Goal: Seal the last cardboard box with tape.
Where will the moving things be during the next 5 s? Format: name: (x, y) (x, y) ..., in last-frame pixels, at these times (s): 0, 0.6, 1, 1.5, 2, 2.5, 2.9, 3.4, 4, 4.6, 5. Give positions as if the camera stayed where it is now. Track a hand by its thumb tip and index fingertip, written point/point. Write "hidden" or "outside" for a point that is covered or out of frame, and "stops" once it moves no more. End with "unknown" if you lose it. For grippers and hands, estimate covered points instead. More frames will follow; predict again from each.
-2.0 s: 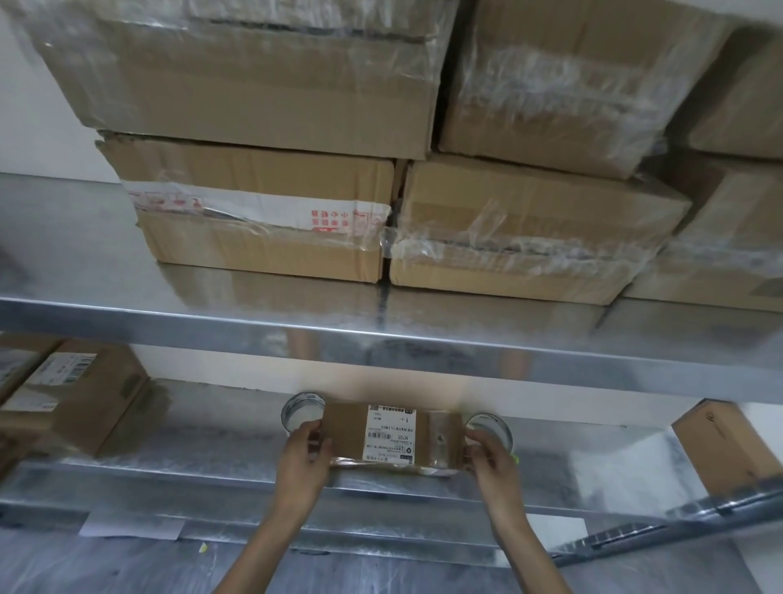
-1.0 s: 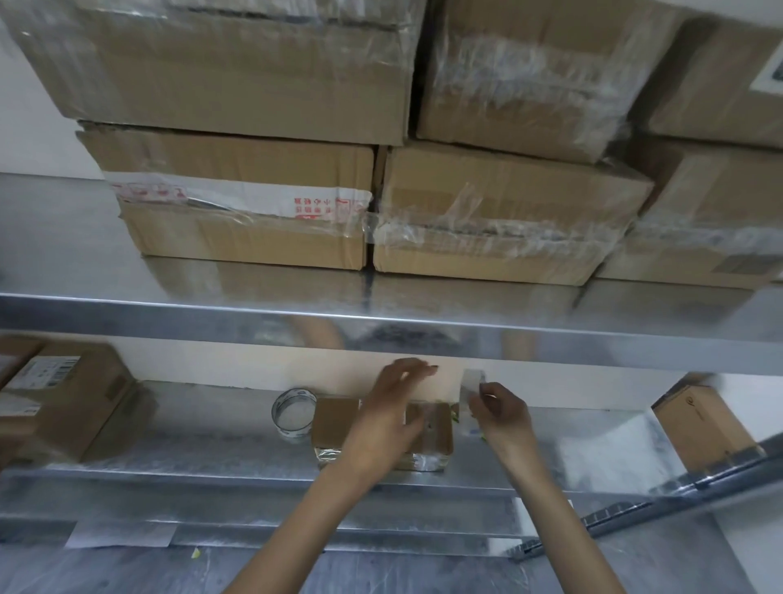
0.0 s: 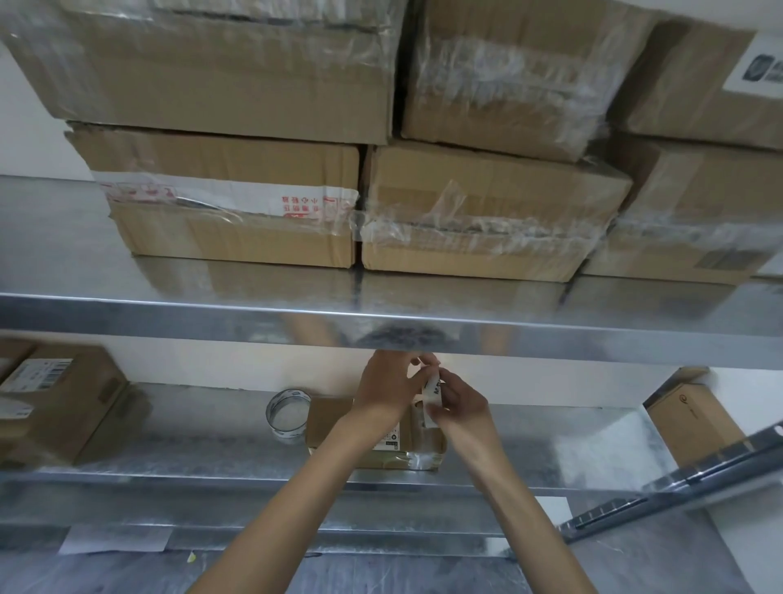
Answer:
small cardboard box with white label: (376, 434) (376, 434) (376, 434) (376, 434) (376, 434) (376, 434) (378, 434) (379, 434) (377, 446) (367, 450) (370, 440)
clear tape roll: (431, 398) (439, 432) (437, 475) (426, 505) (425, 506) (430, 508) (430, 509) (430, 509) (437, 497) (425, 462) (429, 479)
left hand: (433, 364)/(437, 366) (429, 367)/(436, 374) (424, 372)/(430, 379) (419, 379)/(425, 384) (421, 382)/(425, 390) (417, 400)/(419, 395) (436, 448)/(431, 410) (433, 410)/(433, 402) (399, 437)/(396, 410) (390, 422)/(377, 431) (388, 400)/(378, 403)
right hand: (435, 407)/(421, 365) (440, 410)/(429, 448) (435, 432)/(417, 477) (425, 447)/(414, 506) (423, 457)/(412, 515) (421, 457)/(421, 511) (421, 458)/(421, 512) (425, 462)/(425, 508) (432, 434)/(433, 493) (434, 416)/(420, 458) (427, 451)/(411, 471)

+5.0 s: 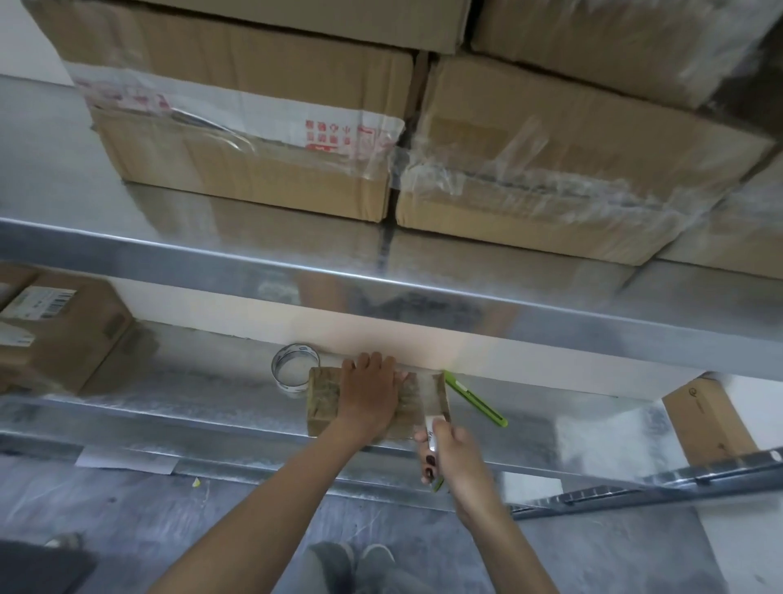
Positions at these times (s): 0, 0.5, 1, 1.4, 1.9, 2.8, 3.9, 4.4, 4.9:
clear tape roll: (434, 454) (427, 469) (430, 468) (429, 463) (428, 471) (443, 483) (439, 473) (440, 474) (441, 456)
left hand: (398, 367)/(387, 368) (398, 366)/(387, 369) (448, 403)/(420, 378) (439, 381)/(416, 381) (397, 440)/(406, 367) (399, 376)/(406, 363) (448, 389)/(433, 370) (438, 424)/(430, 366) (414, 393)/(418, 374)
right hand: (435, 425)/(417, 443) (431, 424)/(424, 469) (433, 426)/(427, 471) (430, 420)/(423, 466) (432, 424)/(423, 470) (447, 439)/(436, 495) (439, 429)/(429, 481) (441, 429)/(430, 484) (449, 434)/(425, 469)

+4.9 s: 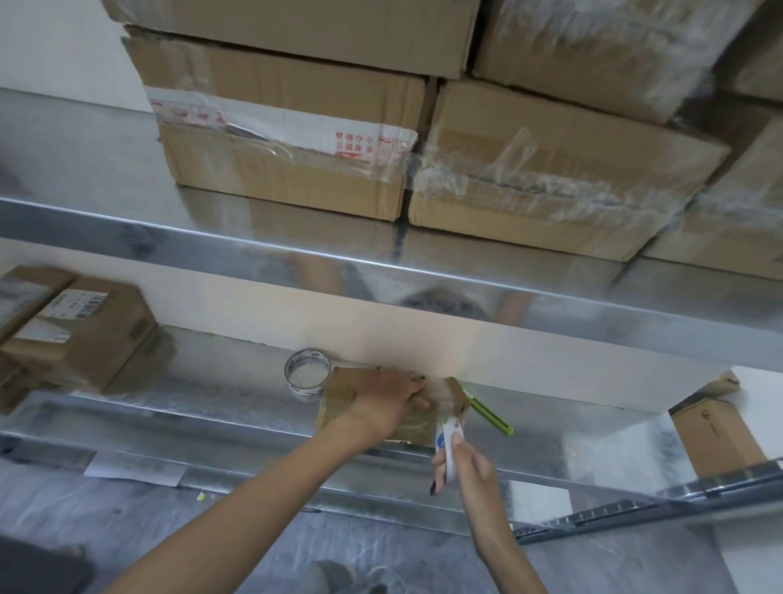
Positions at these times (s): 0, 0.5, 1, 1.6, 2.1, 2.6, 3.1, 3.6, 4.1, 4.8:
clear tape roll: (448, 454) (446, 450) (438, 480) (436, 461) (443, 478) (444, 484) (438, 480) (441, 489) stops
green utility knife: (487, 413) (487, 413) (487, 413) (487, 413) (487, 413) (487, 413) (487, 413) (471, 399) (511, 414) (468, 419)
left hand: (422, 396)/(426, 379) (416, 387)/(406, 396) (414, 376)/(404, 384) (442, 386)/(422, 367) (439, 384)/(427, 361) (445, 451)/(430, 449) (444, 454)/(449, 451) stops
right hand: (456, 433)/(432, 467) (451, 417)/(430, 457) (440, 435)/(426, 486) (438, 429)/(420, 470) (441, 440)/(433, 481) (450, 427)/(421, 453) (482, 416)/(486, 452) (473, 407)/(478, 411) (509, 400)/(494, 393) (460, 421)/(459, 424)

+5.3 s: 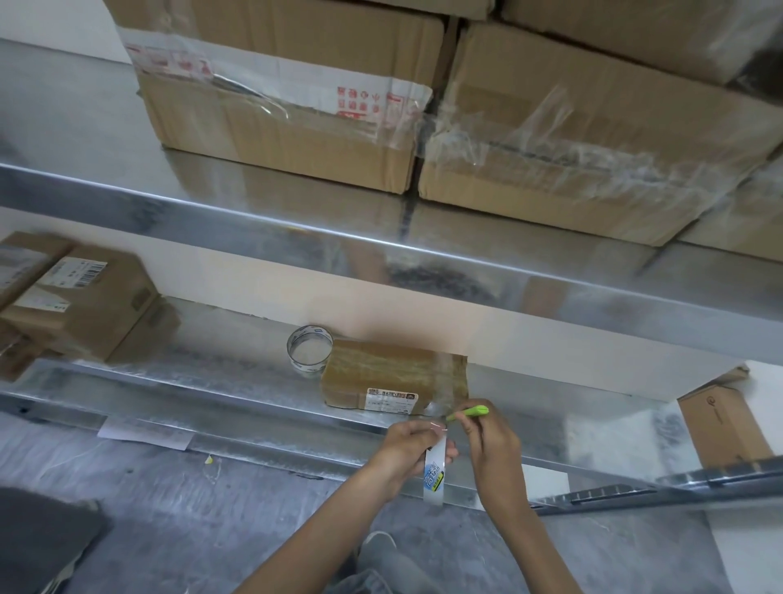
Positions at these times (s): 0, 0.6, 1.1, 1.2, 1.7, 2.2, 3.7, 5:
clear tape roll: (434, 467) (429, 467) (434, 469) (436, 471) (448, 441) (448, 383) (449, 375) (520, 391)
green utility knife: (469, 413) (444, 391) (488, 373) (483, 384) hidden hidden hidden (524, 395)
left hand: (442, 436)/(446, 435) (436, 437)/(441, 435) (440, 444)/(449, 438) (444, 445)/(453, 439) (459, 415)/(464, 407) (463, 399)/(460, 351) (443, 361)/(446, 333) (404, 355)/(393, 357)
right hand: (460, 414)/(460, 418) (444, 412)/(436, 378) (497, 391)/(492, 370) (496, 407)/(487, 385) (456, 395)/(453, 389) (467, 373)/(460, 371) (453, 359)/(465, 342) (492, 397)/(508, 381)

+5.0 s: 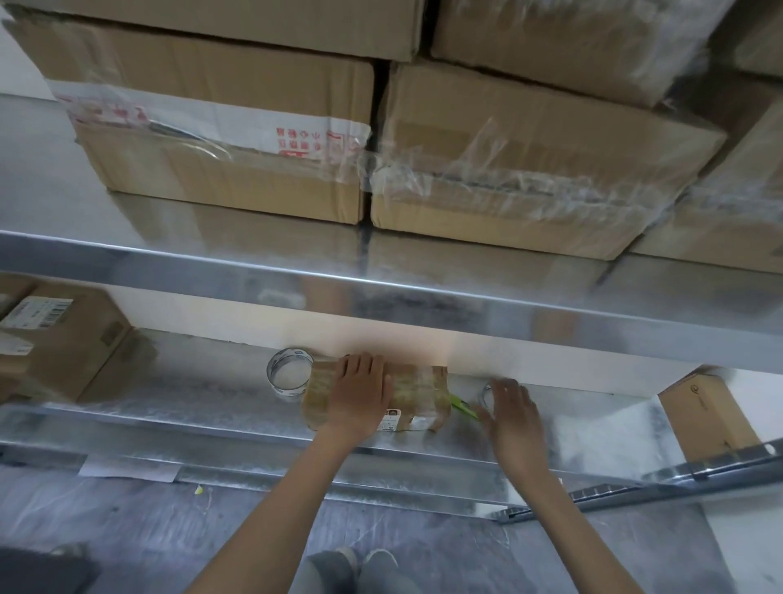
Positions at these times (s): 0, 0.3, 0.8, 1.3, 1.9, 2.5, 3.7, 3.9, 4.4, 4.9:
small cardboard box with white label: (376, 396) (375, 396) (377, 391) (385, 392) (385, 413) (387, 405) (391, 405) (388, 406) (389, 410) (384, 416)
left hand: (385, 373)/(375, 374) (385, 373)/(376, 373) (385, 378)/(379, 372) (396, 382)/(386, 362) (400, 435)/(394, 381) (400, 452)/(383, 394) (408, 448)/(397, 379) (398, 401)/(404, 339) (393, 467)/(391, 395) (324, 400)/(322, 393)
right hand: (476, 408)/(490, 391) (392, 455)/(426, 411) (415, 434)/(425, 370) (421, 438)/(434, 381) (452, 480)/(438, 423) (439, 438)/(427, 376) (419, 463)/(437, 401) (435, 477)/(438, 404) (446, 474)/(439, 411) (444, 430)/(451, 404)

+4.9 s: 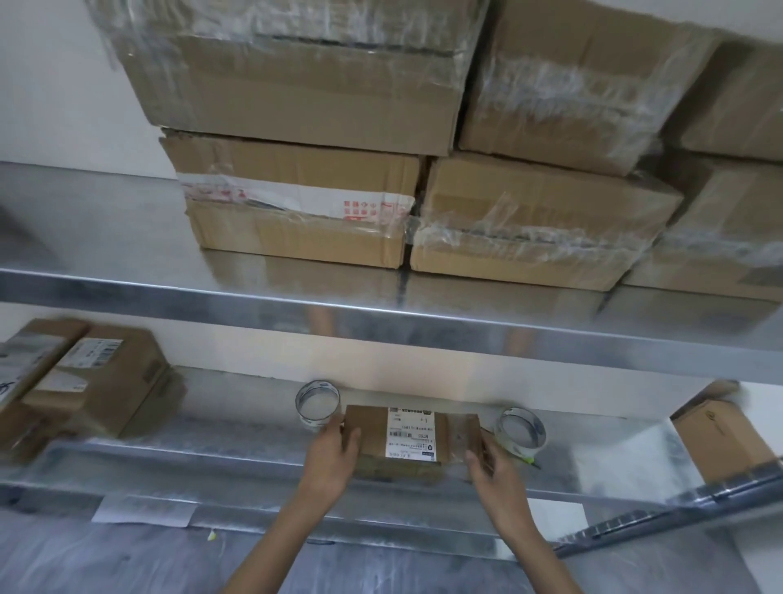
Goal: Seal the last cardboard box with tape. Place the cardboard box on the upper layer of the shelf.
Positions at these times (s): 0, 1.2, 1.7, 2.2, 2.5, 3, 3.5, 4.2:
small cardboard box with white label: (410, 442) outside outside outside outside outside outside outside
left hand: (354, 428)/(351, 422) outside/(684, 568) outside outside outside outside outside outside
right hand: (468, 454)/(473, 429) outside unknown

